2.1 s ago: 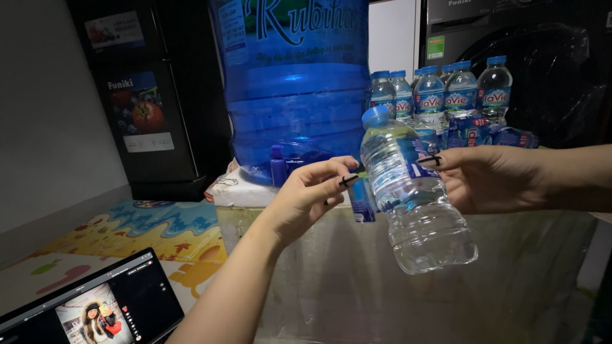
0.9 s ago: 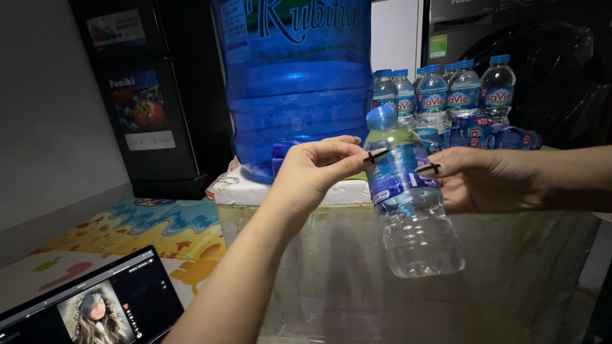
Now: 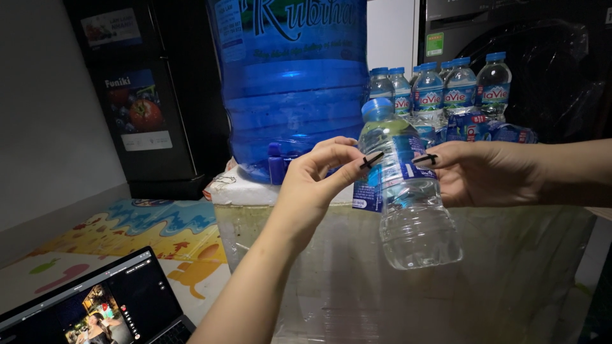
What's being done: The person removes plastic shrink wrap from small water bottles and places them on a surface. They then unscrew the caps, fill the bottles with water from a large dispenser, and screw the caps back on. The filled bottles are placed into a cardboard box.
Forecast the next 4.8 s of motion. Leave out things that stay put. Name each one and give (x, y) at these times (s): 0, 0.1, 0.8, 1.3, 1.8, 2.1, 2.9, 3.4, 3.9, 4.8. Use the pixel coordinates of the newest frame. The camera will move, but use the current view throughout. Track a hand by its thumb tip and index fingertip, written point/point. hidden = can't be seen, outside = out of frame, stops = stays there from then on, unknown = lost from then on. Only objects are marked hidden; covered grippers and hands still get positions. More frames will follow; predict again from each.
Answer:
small filled water bottle with blue cap: (409, 186) (409, 187) (402, 188) (401, 184) (396, 183) (394, 181) (394, 180) (368, 150) (398, 143) (409, 115)
blue LaVie plastic label: (392, 168) (392, 167) (395, 172) (393, 167) (392, 164) (389, 160) (386, 156) (358, 128) (390, 121) (406, 114)
left hand: (367, 165)/(365, 166) (363, 162)/(362, 163) (368, 150)/(367, 154) (369, 145)/(367, 148) (383, 145)/(366, 148) (392, 145)/(359, 141) (396, 157)/(395, 159) (382, 127)/(360, 124) (382, 126)/(350, 129) (448, 151)/(407, 129)
right hand: (427, 164)/(394, 166) (427, 164)/(394, 165) (421, 167)/(393, 168) (419, 167)/(392, 169) (419, 164)/(402, 168) (419, 164)/(406, 163) (417, 161)/(389, 164) (418, 173)/(384, 165) (431, 175)/(380, 185) (422, 186)/(379, 176)

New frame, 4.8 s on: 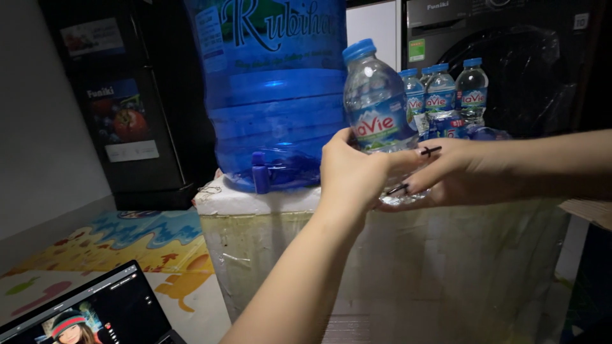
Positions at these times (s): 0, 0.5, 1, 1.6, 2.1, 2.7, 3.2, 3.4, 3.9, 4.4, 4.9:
small filled water bottle with blue cap: (382, 124) (400, 108) (450, 63) (425, 51) (393, 89) (394, 111) stops
blue LaVie plastic label: (381, 122) (397, 103) (450, 61) (426, 48) (394, 89) (394, 113) stops
LaVie cardboard box: (591, 239) (591, 239) (591, 239) (591, 239) (591, 239) (591, 239) (591, 239) (591, 239) (591, 239) outside outside
left hand: (422, 157)/(385, 136) (428, 129)/(368, 117) (474, 85)/(427, 79) (419, 157)/(401, 138) (406, 161)/(403, 147) (413, 155)/(405, 143) (412, 152)/(405, 129) (416, 139)/(410, 124) (569, 108)/(567, 119) (602, 187)/(599, 161) outside
right hand: (401, 191)/(362, 181) (419, 154)/(397, 147) (428, 121)/(444, 102) (412, 91)/(432, 78) (385, 120)/(407, 99) (397, 139)/(410, 128) (397, 136)/(413, 128) (415, 104)/(422, 95) outside outside outside

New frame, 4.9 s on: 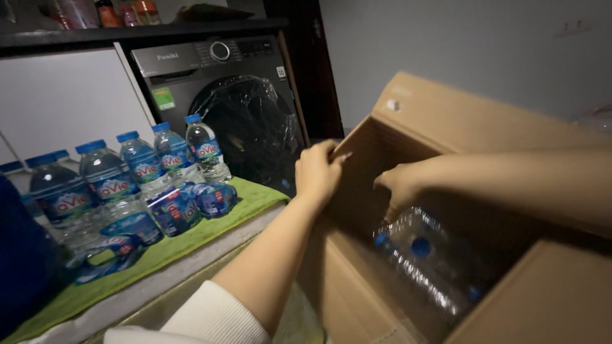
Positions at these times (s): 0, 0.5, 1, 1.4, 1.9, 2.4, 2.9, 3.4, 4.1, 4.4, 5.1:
LaVie cardboard box: (449, 229) (430, 202) (416, 209) (422, 214) (420, 221) (354, 217) hidden hidden hidden hidden hidden
clear unlabeled plastic bottle: hidden (401, 213) (424, 234) (424, 185) (368, 170) (234, 159) (59, 323) (95, 313) (122, 322) (115, 320) outside
blue bottle cap: hidden (436, 230) (421, 211) (422, 150) (371, 130) (195, 110) outside (31, 239) (49, 245) (57, 247) (100, 274)
left hand: (343, 157)/(343, 151) (322, 130)/(332, 117) (329, 141)/(334, 133) (343, 181)/(327, 180) (326, 189)/(339, 180) (244, 169)/(220, 144) outside/(18, 222) (43, 231)/(46, 225) (76, 238)/(47, 281) (29, 249)/(58, 229) (105, 282)/(90, 276)
right hand: (387, 215)/(377, 187) (400, 237)/(403, 203) (474, 299)/(434, 234) (429, 192)/(417, 182) (367, 159)/(359, 140) (210, 156)/(202, 134) (38, 297)/(26, 290) (56, 308)/(68, 279) (83, 319)/(115, 275) (74, 305)/(96, 286) outside/(127, 338)

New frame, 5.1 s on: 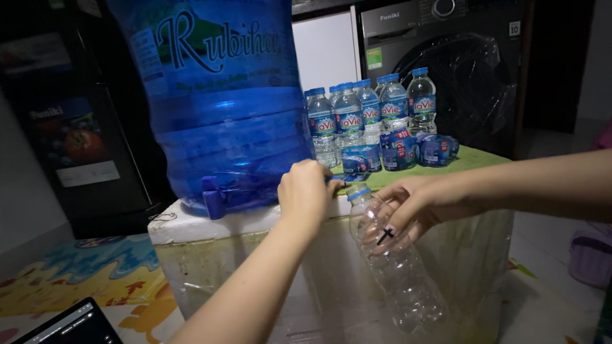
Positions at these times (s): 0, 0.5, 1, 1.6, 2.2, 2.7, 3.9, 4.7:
clear unlabeled plastic bottle: (396, 260) (348, 270) (249, 283) (219, 268) (232, 267) stops
left hand: (337, 186)/(328, 178) (312, 169)/(314, 153) (202, 175)/(201, 167) (217, 171)/(223, 168) (223, 168)/(225, 168) stops
right hand: (381, 238)/(365, 227) (351, 251)/(327, 234) (242, 277)/(245, 249) (211, 262)/(218, 237) (221, 251)/(225, 233) stops

